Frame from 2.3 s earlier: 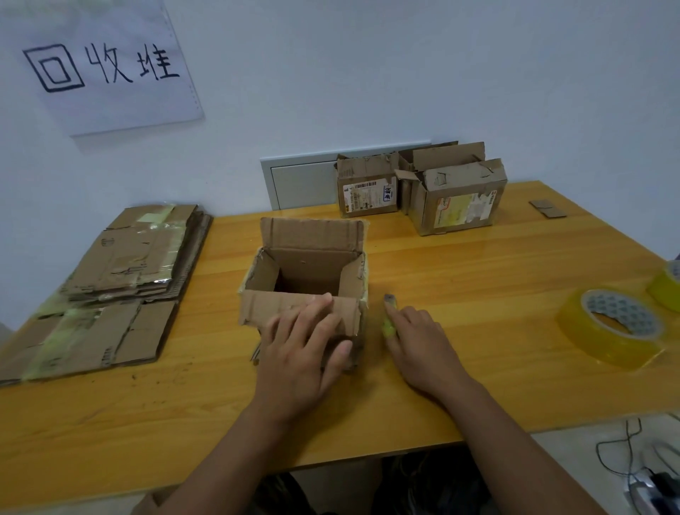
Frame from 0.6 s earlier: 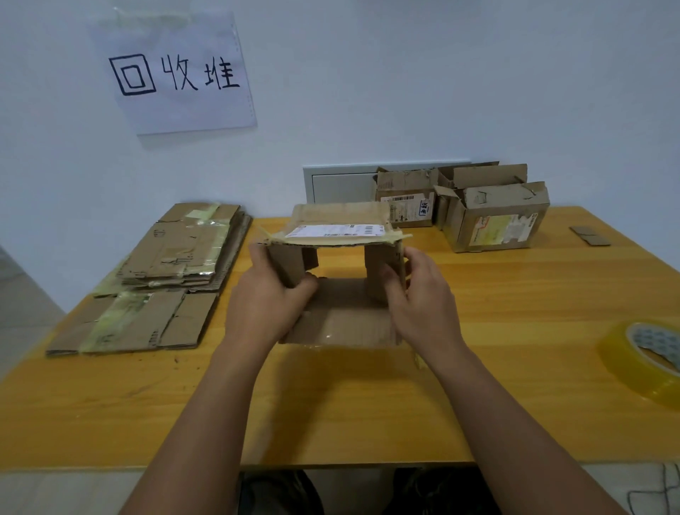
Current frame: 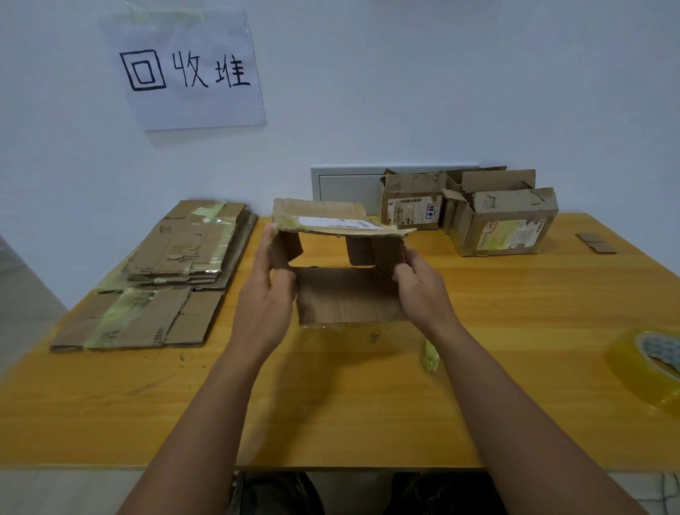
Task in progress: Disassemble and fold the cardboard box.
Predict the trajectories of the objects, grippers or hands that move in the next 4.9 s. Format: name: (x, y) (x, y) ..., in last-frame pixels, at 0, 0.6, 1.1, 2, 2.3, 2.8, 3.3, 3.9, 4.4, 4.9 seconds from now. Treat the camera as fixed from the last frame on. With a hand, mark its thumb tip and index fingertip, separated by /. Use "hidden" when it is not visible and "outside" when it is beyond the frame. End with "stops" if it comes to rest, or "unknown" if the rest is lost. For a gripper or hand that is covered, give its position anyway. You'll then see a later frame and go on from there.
small cardboard box with white shipping label: (338, 260) (306, 278) (301, 296) (315, 335) (318, 344) (331, 352) (328, 352) (321, 344) (324, 340) (310, 320)
left hand: (287, 260)/(270, 220) (243, 300)/(246, 274) (252, 313)/(246, 297) (326, 332)/(311, 302) (313, 340)/(313, 307) (314, 333)/(304, 304) (323, 360)/(307, 319) (298, 346)/(290, 319) (283, 342)/(261, 306) (265, 341)/(254, 311)
right hand: (394, 267)/(383, 253) (368, 292)/(355, 278) (334, 322)/(336, 302) (338, 316)/(332, 305) (326, 328)/(327, 301) (321, 306)/(324, 287) (320, 307)/(324, 287) (325, 356)/(330, 327) (323, 355)/(328, 328) (317, 351)/(341, 304)

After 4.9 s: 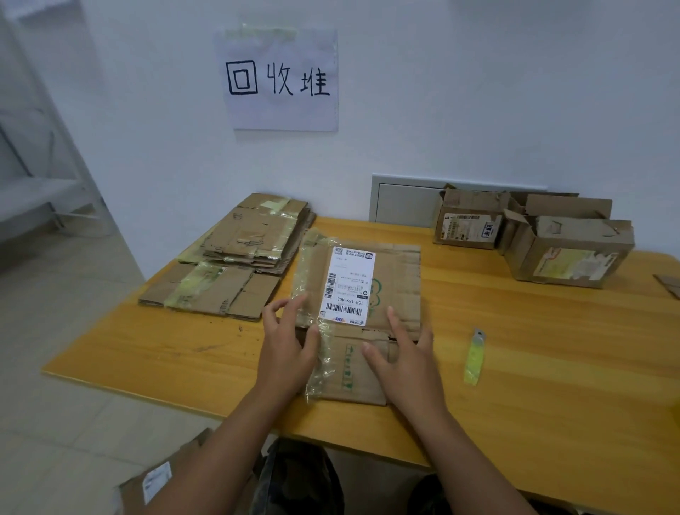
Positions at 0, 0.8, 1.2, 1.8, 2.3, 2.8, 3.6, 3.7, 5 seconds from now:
small cardboard box with white shipping label: (356, 316) (269, 234) (263, 211) (264, 227) (262, 223) (254, 215) stops
taped cardboard box with yellow label: (572, 245) (572, 245) (572, 245) (572, 245) (572, 245) (572, 245) (572, 245) (572, 245) (531, 219)
left hand: (316, 326)/(311, 297) (241, 244)/(224, 209) (241, 215)/(230, 186) (253, 224)/(255, 214) (267, 234)/(260, 223) (306, 224)/(300, 208) (508, 281)/(505, 252) (522, 279)/(522, 246) (479, 257)/(496, 222)
right hand: (362, 344)/(390, 304) (274, 249)/(291, 218) (266, 222)/(281, 206) (271, 231)/(274, 221) (272, 229)/(275, 218) (334, 233)/(341, 212) (531, 310)/(545, 288) (528, 312)/(542, 293) (528, 317)/(534, 310)

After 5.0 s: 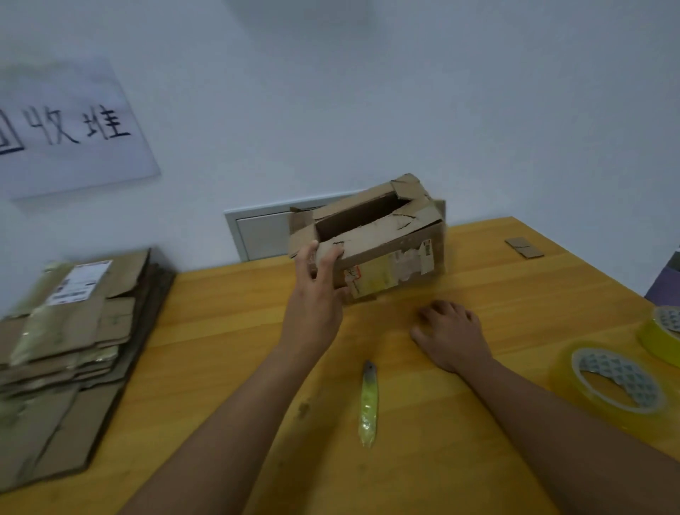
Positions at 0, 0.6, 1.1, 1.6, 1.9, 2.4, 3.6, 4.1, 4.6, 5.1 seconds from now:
taped cardboard box with yellow label: (372, 240) (286, 306) (283, 337) (285, 337) (287, 335) (288, 334) (283, 346) (311, 395) (342, 415) (344, 425)
yellow utility knife: (368, 404) (368, 404) (368, 404) (368, 404) (365, 386) (358, 348) (309, 302) (316, 319) (365, 341) (331, 347)
left hand: (341, 289)/(341, 250) (243, 380)/(208, 338) (247, 397)/(216, 351) (269, 354)/(252, 305) (275, 354)/(254, 308) (271, 349)/(259, 312) (198, 321)/(181, 291) (246, 352)/(224, 330) (284, 377)/(274, 343) (265, 394)/(286, 366)
right hand: (413, 327)/(419, 314) (317, 352)/(346, 286) (275, 376)/(315, 294) (315, 353)/(331, 301) (359, 397)/(362, 374) (342, 362)/(346, 342) (262, 313)/(278, 277) (280, 330)/(297, 333) (328, 343)/(337, 340) (307, 353)/(305, 348)

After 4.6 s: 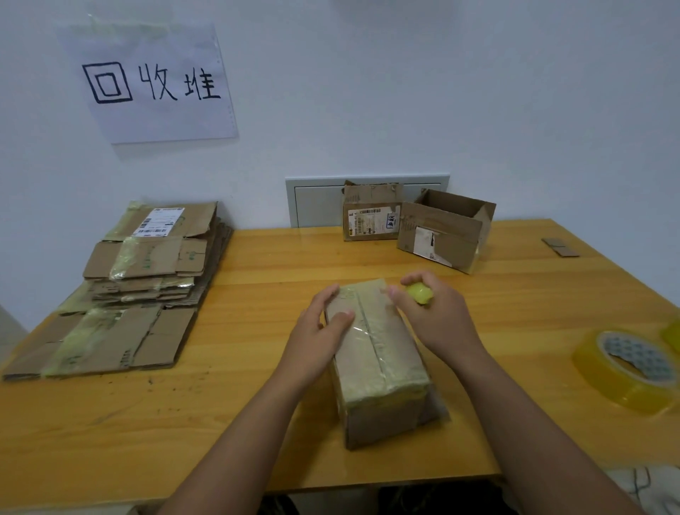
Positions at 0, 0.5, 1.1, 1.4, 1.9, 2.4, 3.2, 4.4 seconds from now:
taped cardboard box with yellow label: (380, 361) (381, 363) (379, 368) (386, 366) (386, 357) (387, 357) (388, 342) (382, 335)
yellow utility knife: (419, 292) (388, 289) (367, 288) (367, 283) (364, 273) (367, 284) (367, 268) (374, 279)
left hand: (351, 309)/(343, 282) (338, 317)/(351, 303) (335, 318)/(354, 302) (338, 319)/(354, 303) (362, 319)/(359, 304) (360, 320)/(357, 303) (350, 311)/(349, 296) (354, 312)/(354, 297)
right hand: (392, 285)/(398, 286) (374, 291)/(373, 286) (358, 292)/(357, 278) (358, 286)/(355, 275) (358, 274)/(351, 265) (361, 285)/(355, 280) (360, 270)/(353, 264) (363, 282)/(355, 279)

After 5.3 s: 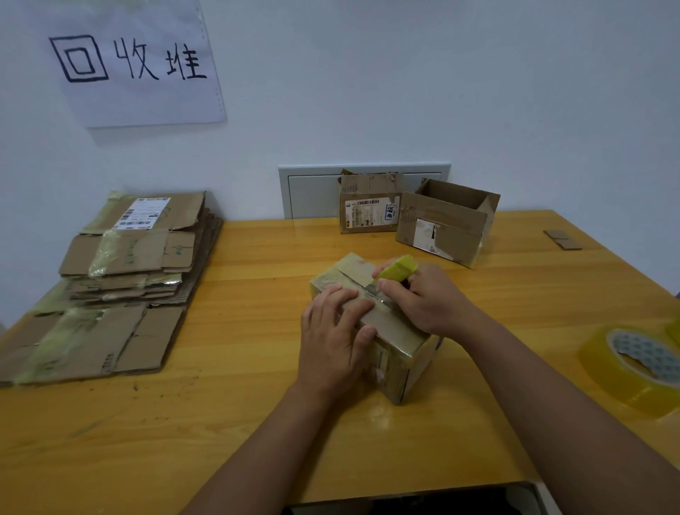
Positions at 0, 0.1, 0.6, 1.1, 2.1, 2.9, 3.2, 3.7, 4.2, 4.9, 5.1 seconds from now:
yellow utility knife: (395, 272) (404, 278) (403, 276) (416, 286) (442, 303) (450, 312) (447, 305) (454, 318) (488, 323) (476, 301) (482, 299)
left hand: (367, 317)/(365, 300) (371, 319)/(367, 301) (415, 357)/(377, 313) (416, 357)/(380, 313) (415, 355)/(380, 313) (415, 355)/(381, 313) (415, 354)/(380, 313) (415, 354)/(379, 315) (415, 353)/(379, 314) (408, 299)/(411, 267) (410, 311)/(429, 283)
right hand: (380, 282)/(374, 290) (386, 287)/(381, 298) (386, 285)/(383, 300) (397, 295)/(389, 302) (423, 310)/(411, 298) (432, 315)/(417, 304) (428, 311)/(412, 297) (436, 323)/(420, 311) (467, 325)/(452, 321) (456, 296)/(454, 278) (465, 293)/(463, 276)

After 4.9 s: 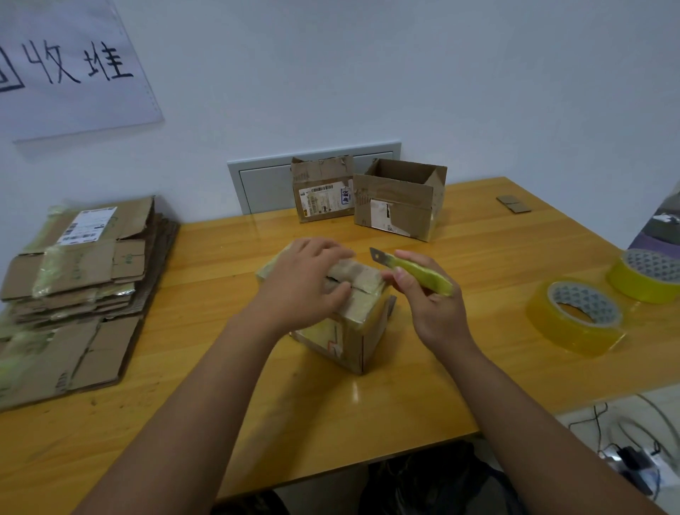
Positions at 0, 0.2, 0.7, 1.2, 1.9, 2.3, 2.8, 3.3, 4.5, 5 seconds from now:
taped cardboard box with yellow label: (331, 310) (328, 310) (319, 316) stops
yellow utility knife: (414, 272) (423, 269) (437, 278) (412, 283) (419, 298) (398, 301) (423, 314) (419, 289) (394, 272) (400, 254)
left hand: (353, 277)/(355, 247) (357, 289)/(375, 260) (349, 284)/(360, 263) (345, 281)/(354, 267) (344, 276)/(354, 268) (344, 276)/(353, 266) (354, 289)/(361, 267) (352, 285)/(362, 268) (352, 279)/(365, 270) (352, 270)/(361, 266)
right hand: (397, 269)/(392, 252) (406, 265)/(403, 249) (425, 267)/(412, 266) (395, 281)/(385, 287) (395, 298)/(390, 288) (375, 305)/(375, 290) (405, 311)/(398, 299) (410, 283)/(401, 295) (388, 266)/(383, 268) (394, 252)/(389, 253)

